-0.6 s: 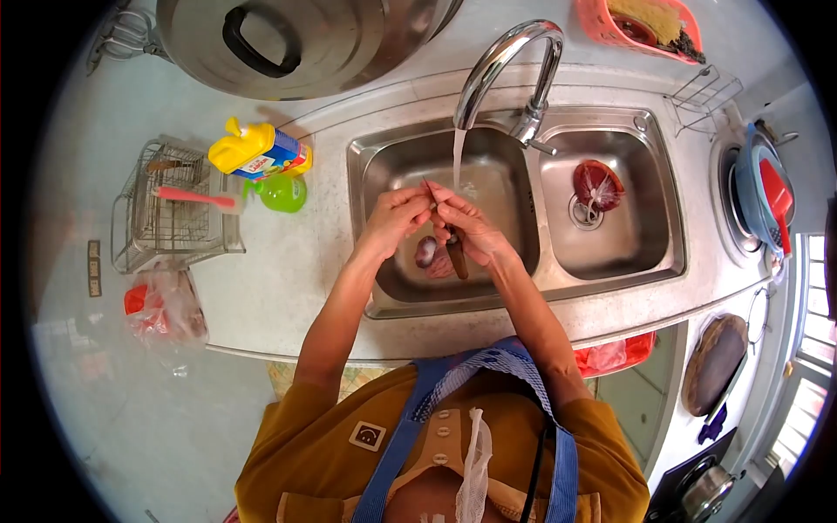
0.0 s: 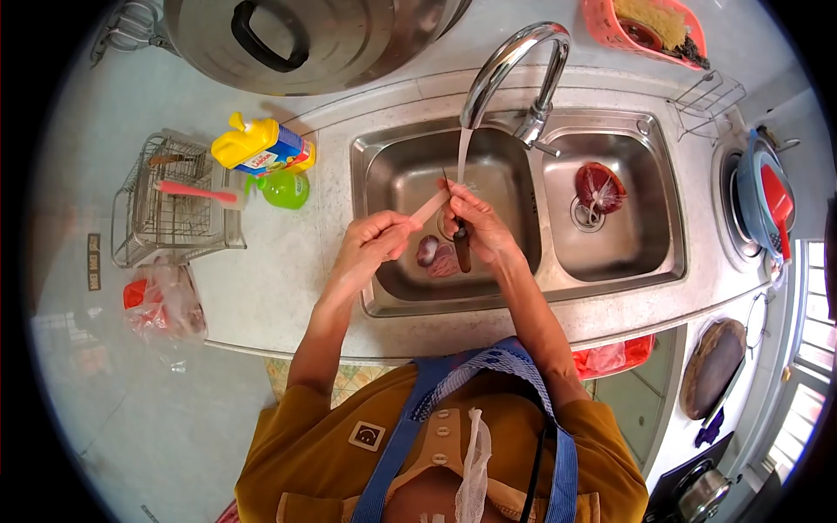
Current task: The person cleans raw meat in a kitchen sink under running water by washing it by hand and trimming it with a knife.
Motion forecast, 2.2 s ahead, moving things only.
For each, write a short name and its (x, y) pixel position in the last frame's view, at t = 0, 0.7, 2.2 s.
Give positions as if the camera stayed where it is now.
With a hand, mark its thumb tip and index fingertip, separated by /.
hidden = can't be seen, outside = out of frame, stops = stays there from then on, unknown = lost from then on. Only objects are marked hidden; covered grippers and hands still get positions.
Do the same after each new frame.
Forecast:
small knife with brown handle: (459, 229) (479, 224) (494, 224)
left hand: (407, 227)/(418, 227) (374, 239)/(386, 235) (401, 231)/(410, 233)
right hand: (454, 199)/(440, 185) (473, 191)/(461, 179) (490, 184)/(478, 174)

